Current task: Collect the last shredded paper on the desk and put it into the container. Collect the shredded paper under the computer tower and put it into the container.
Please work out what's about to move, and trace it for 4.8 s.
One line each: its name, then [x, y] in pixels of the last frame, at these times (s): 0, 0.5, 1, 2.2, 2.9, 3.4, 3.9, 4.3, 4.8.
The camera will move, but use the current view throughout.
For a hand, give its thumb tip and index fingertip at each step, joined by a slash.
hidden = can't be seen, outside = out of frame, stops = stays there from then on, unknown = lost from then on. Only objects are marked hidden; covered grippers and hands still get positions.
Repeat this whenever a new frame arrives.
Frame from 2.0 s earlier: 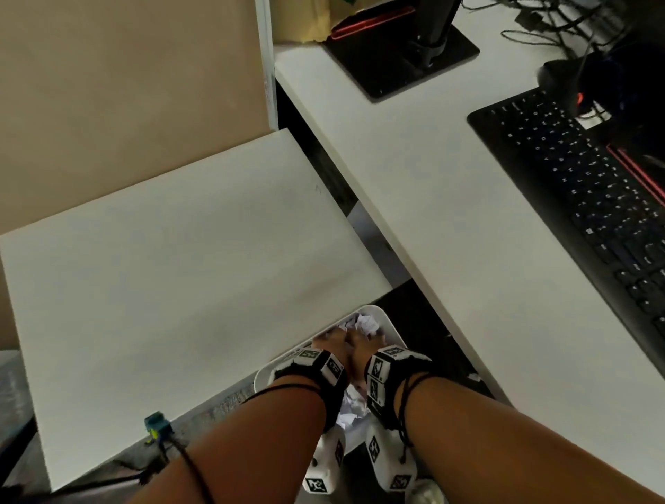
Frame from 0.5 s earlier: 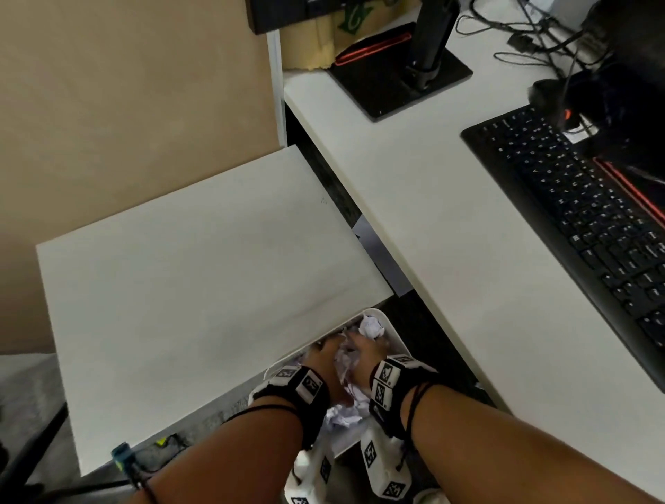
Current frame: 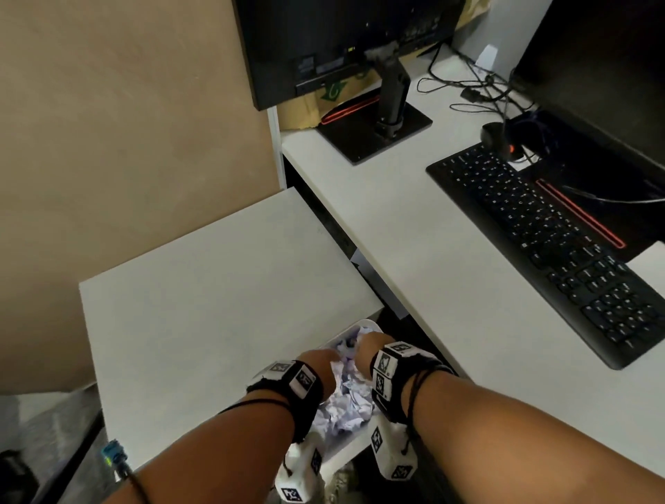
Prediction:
left hand: [329, 369]/[337, 348] [391, 280]/[417, 275] outside outside outside outside outside outside outside
right hand: [356, 353]/[359, 345] [433, 297]/[423, 299] outside outside outside outside outside outside outside

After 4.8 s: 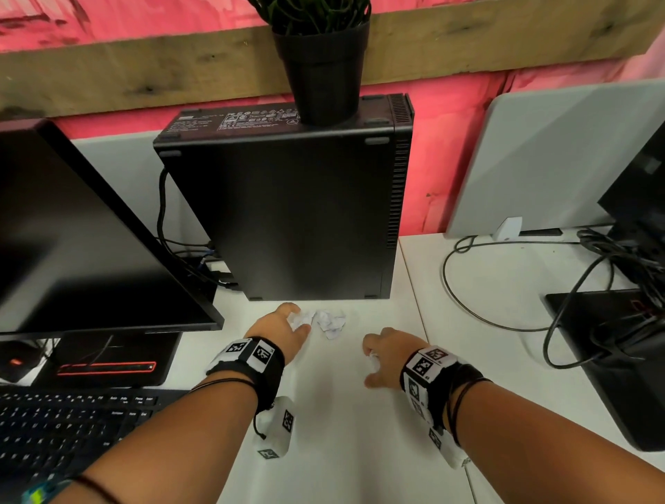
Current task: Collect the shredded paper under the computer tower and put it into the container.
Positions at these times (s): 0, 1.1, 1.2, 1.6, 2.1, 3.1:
crumpled white paper scraps (larger handful): [300, 320] [310, 367] [310, 379] [248, 435] outside outside
crumpled white paper scraps (smaller handful): [374, 361] hidden hidden [284, 398] outside outside
left hand: [307, 319]/[299, 314] [308, 366]/[309, 360] [308, 375]/[309, 370] [250, 433]/[263, 424] outside outside
right hand: [361, 381]/[367, 354] [361, 363]/[342, 351] [367, 368]/[342, 352] [305, 408]/[274, 405] outside outside

